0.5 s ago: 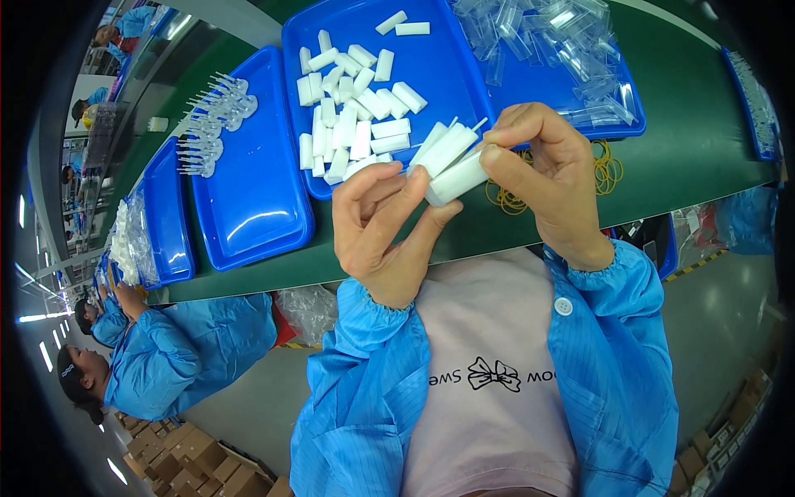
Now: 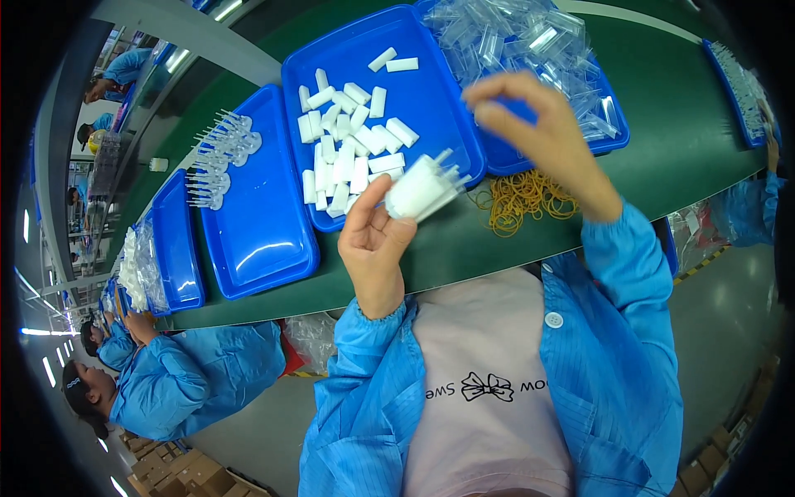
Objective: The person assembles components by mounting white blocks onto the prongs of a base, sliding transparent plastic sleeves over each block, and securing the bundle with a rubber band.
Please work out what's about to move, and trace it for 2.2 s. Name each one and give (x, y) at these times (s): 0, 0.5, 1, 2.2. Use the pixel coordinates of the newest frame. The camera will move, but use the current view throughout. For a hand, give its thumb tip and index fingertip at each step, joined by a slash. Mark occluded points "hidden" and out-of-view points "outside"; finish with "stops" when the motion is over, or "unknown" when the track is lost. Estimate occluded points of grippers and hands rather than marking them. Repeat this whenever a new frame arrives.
pronged base with white blocks: (422, 189) (425, 187) (435, 193) (442, 202)
transparent plastic sleeve: hidden hidden (492, 138) (475, 161)
left hand: (415, 223)/(386, 180) (414, 216)/(392, 176) (433, 229)/(397, 187) (440, 240)/(411, 198)
right hand: (484, 121)/(475, 102) (503, 89)/(498, 64) (487, 135)/(489, 104) (469, 176)/(476, 145)

